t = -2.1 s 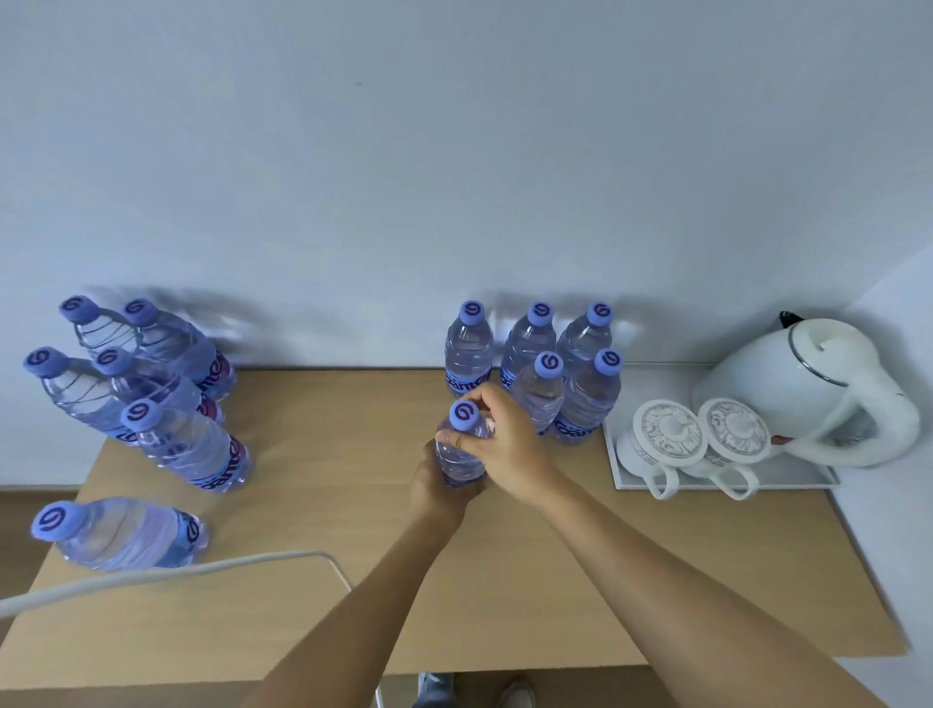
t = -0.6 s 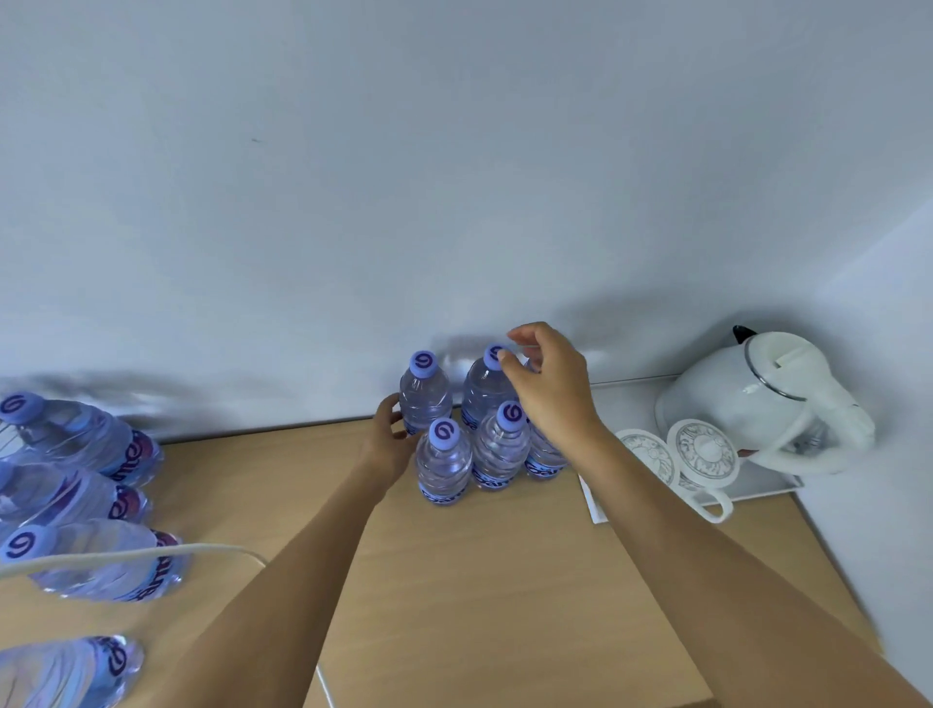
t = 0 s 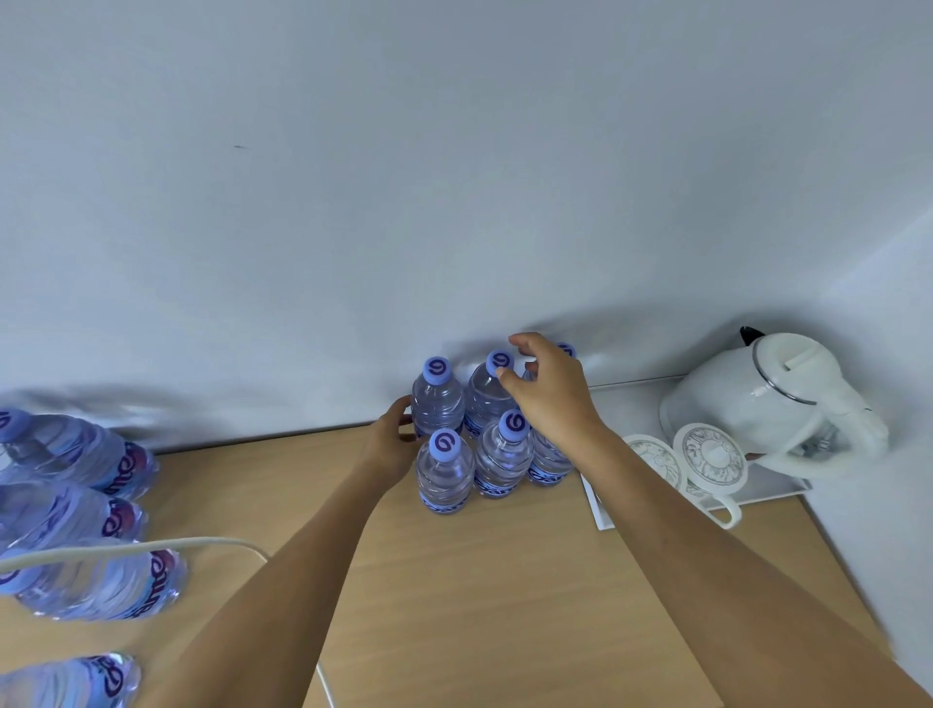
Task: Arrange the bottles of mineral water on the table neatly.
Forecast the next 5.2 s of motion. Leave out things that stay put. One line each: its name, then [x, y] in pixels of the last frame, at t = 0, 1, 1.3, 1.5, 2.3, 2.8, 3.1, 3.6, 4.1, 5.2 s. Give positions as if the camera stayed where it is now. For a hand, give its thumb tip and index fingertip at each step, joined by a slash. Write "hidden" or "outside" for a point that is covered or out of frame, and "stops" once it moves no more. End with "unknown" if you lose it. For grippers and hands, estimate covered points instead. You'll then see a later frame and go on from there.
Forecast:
water bottle with blue cap: [61, 686] [61, 686] [61, 686] [46, 704] [205, 640] [445, 611] [534, 598] [568, 530] [562, 491] [587, 479]
left hand: [426, 438]/[422, 399] outside outside outside outside/[173, 672] outside/[448, 639] [574, 692]/[548, 614] [613, 591]/[582, 536] [609, 537]/[565, 489] [268, 623]/[183, 612]
right hand: [503, 365]/[511, 336] [211, 624]/[202, 564] outside outside outside/[40, 646] [365, 584]/[389, 569] [507, 570]/[529, 562] [574, 544]/[583, 515] [573, 500]/[583, 467] [199, 654]/[204, 562]

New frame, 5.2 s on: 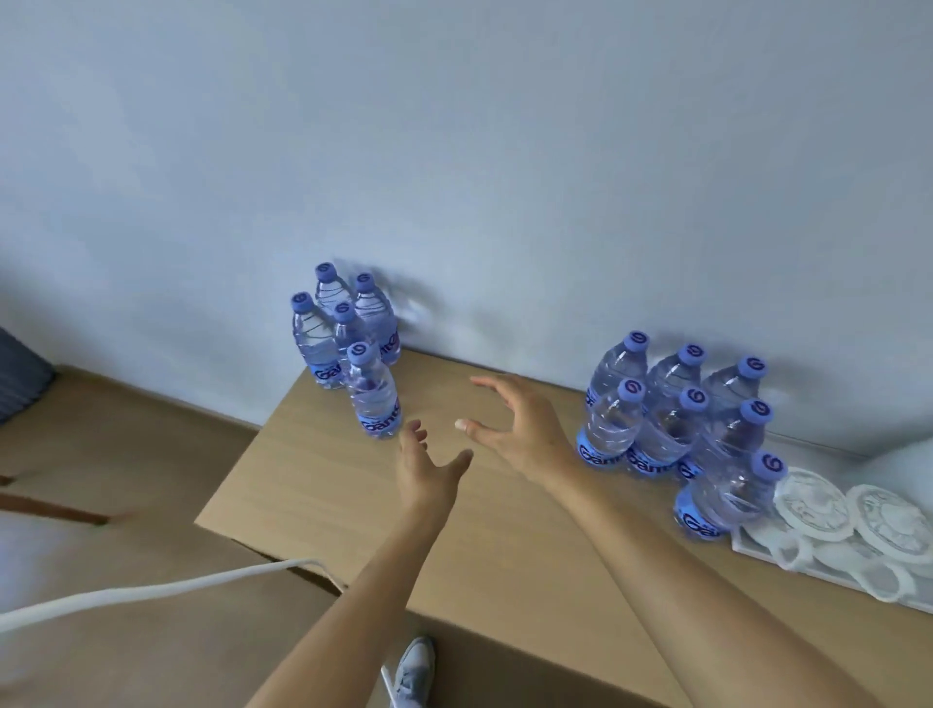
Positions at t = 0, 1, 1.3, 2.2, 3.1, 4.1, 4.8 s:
water bottle with blue cap: [373, 391] [378, 396] [410, 394] [576, 456] [647, 485] [670, 488] [670, 488]
left hand: [470, 450]/[421, 422] [377, 440]/[358, 396] [398, 443]/[398, 414] [582, 505]/[582, 481] [671, 526]/[655, 475] [433, 416]/[408, 392] [330, 406]/[307, 387]
right hand: [456, 422]/[468, 378] [341, 364]/[357, 364] [383, 315]/[406, 350] [569, 381]/[584, 403] [663, 460]/[680, 452] [429, 369]/[440, 344] [323, 335]/[340, 324]

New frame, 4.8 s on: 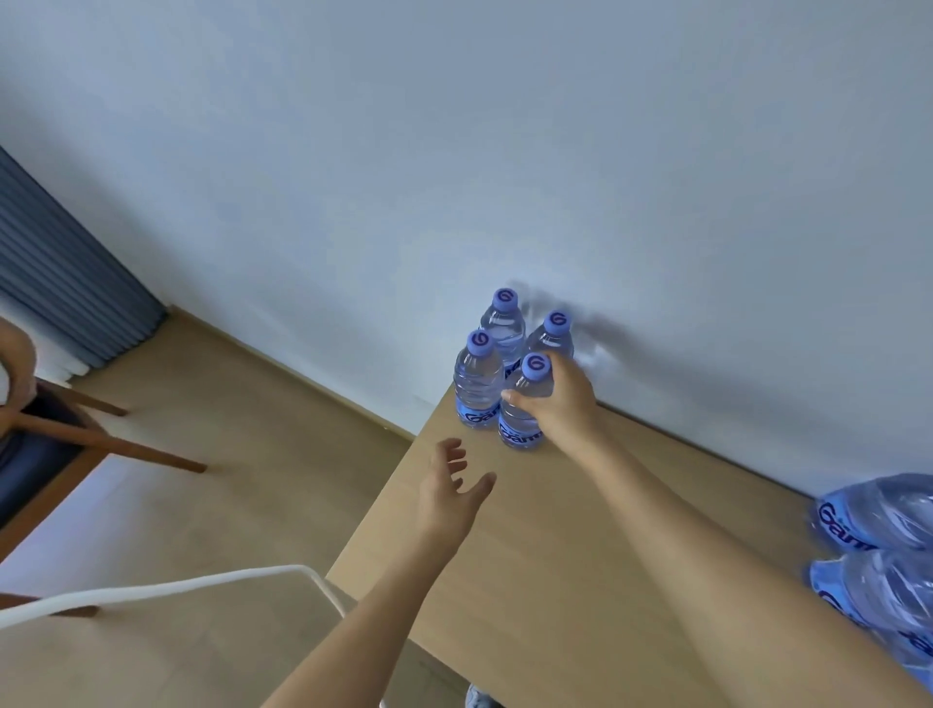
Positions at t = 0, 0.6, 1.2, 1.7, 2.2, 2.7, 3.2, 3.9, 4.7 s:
water bottle with blue cap: [526, 400] [583, 475] [771, 620] [869, 670] [907, 670] [923, 691] stops
water bottle with blue cap: [478, 380] [478, 380] [478, 380] [478, 380] [478, 380] [478, 380] [478, 380] [478, 380] [557, 461]
left hand: [494, 473]/[466, 442] [582, 558]/[576, 493] outside/[756, 643] outside/[830, 649] outside/[847, 626] [790, 673]/[773, 575] [562, 516]/[537, 472] [440, 458]/[412, 418] [551, 552]/[538, 468]
right hand: [503, 390]/[523, 378] [587, 426]/[606, 417] [803, 563]/[807, 547] [905, 676]/[918, 635] [932, 677]/outside [919, 608]/outside [594, 478]/[620, 424] [456, 378]/[476, 354] [549, 419]/[580, 431]

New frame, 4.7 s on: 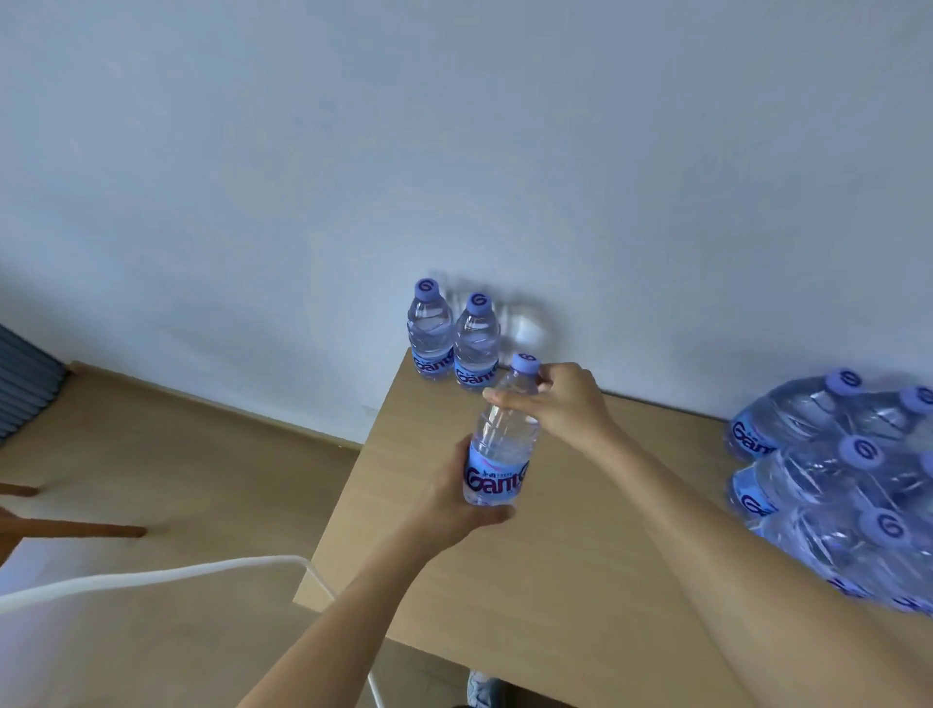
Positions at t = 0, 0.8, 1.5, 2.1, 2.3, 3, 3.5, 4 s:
water bottle with blue cap: [503, 434] [798, 604] outside outside outside outside stops
left hand: [511, 519]/[487, 444] outside/[783, 623] outside outside outside/[931, 623] [830, 635]/[809, 594] [579, 496]/[544, 457] [456, 422]/[430, 393]
right hand: [484, 393]/[517, 400] [823, 561]/[901, 593] outside outside outside outside [614, 455]/[621, 402] [474, 356]/[503, 314]

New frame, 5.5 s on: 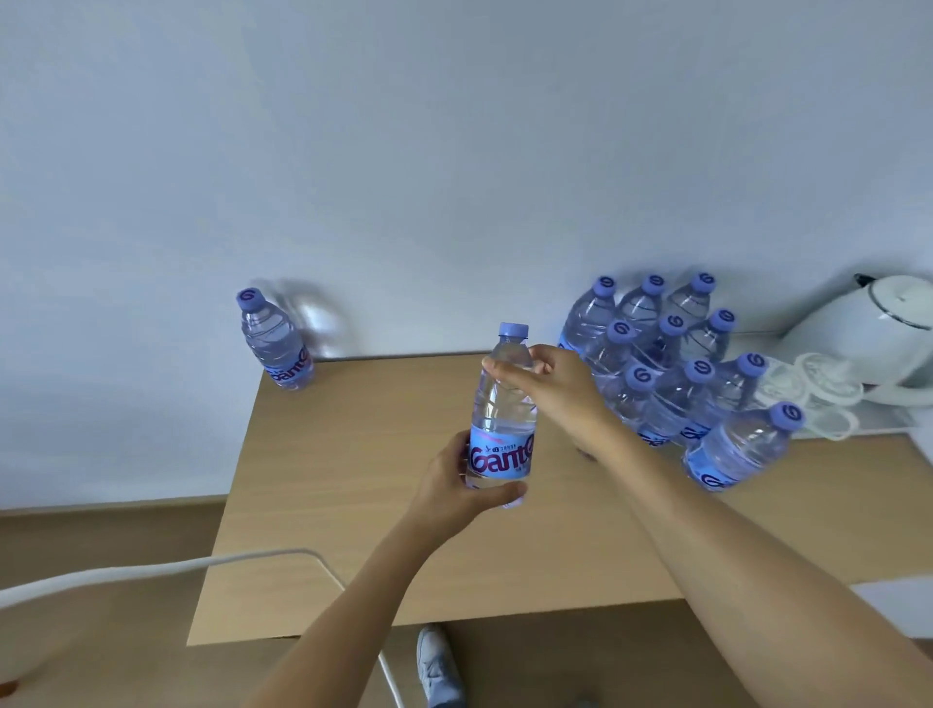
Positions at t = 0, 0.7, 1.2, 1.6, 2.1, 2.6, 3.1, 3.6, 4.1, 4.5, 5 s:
water bottle with blue cap: [503, 418] [682, 496] [687, 480] [682, 474] [680, 459] [685, 456] [699, 446] stops
water bottle with blue cap: [276, 340] [276, 340] [276, 340] [276, 340] [276, 340] [276, 340] [276, 340] [276, 340] [280, 341] [284, 350] [340, 381]
left hand: [522, 491]/[497, 450] [721, 570]/[671, 511] [705, 529]/[662, 484] [692, 512]/[660, 475] [682, 498]/[658, 463] [687, 507]/[645, 457] [580, 494]/[539, 468] [379, 446]/[341, 430] [275, 406]/[247, 395] [280, 414]/[254, 405] [341, 430]/[314, 391]
right hand: [486, 360]/[506, 375] [688, 485]/[694, 463] [707, 476]/[710, 449] [695, 477]/[705, 441] [691, 463]/[707, 421] [708, 443]/[729, 389] [643, 428]/[656, 367] [375, 394]/[392, 337] [243, 334]/[257, 305] [238, 342]/[247, 314] [284, 328]/[326, 335]

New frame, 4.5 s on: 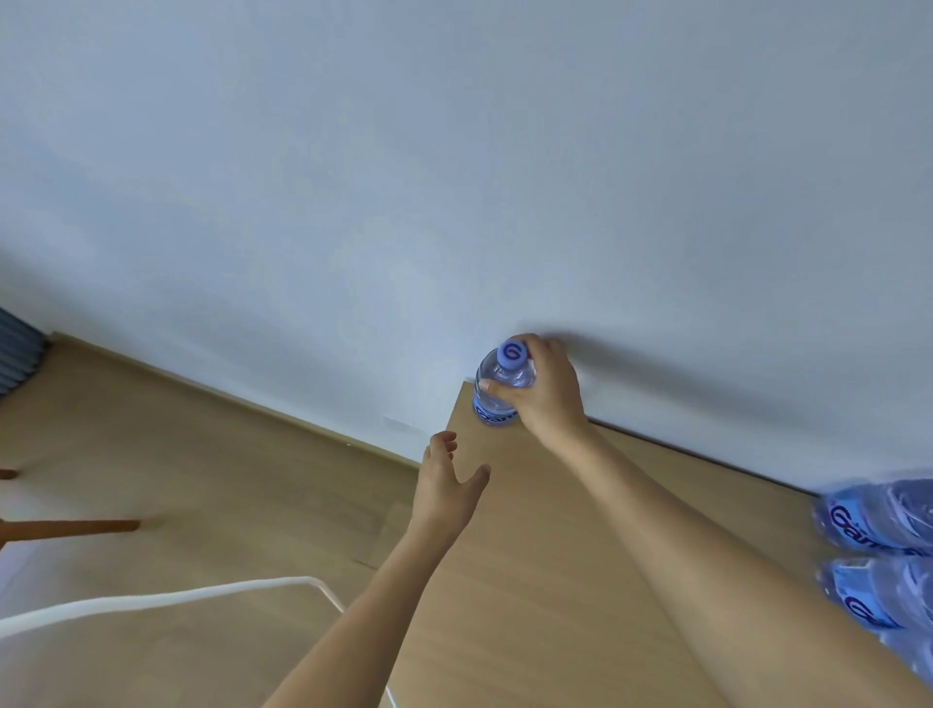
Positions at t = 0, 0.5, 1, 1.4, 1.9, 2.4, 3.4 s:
water bottle with blue cap: [501, 384] [559, 451] [724, 573] outside outside outside outside
left hand: [486, 465]/[456, 436] [570, 536]/[543, 468] outside/[731, 637] outside outside outside outside/[879, 707]
right hand: [483, 382]/[504, 355] [573, 417]/[606, 432] [804, 563]/[810, 540] outside outside outside outside

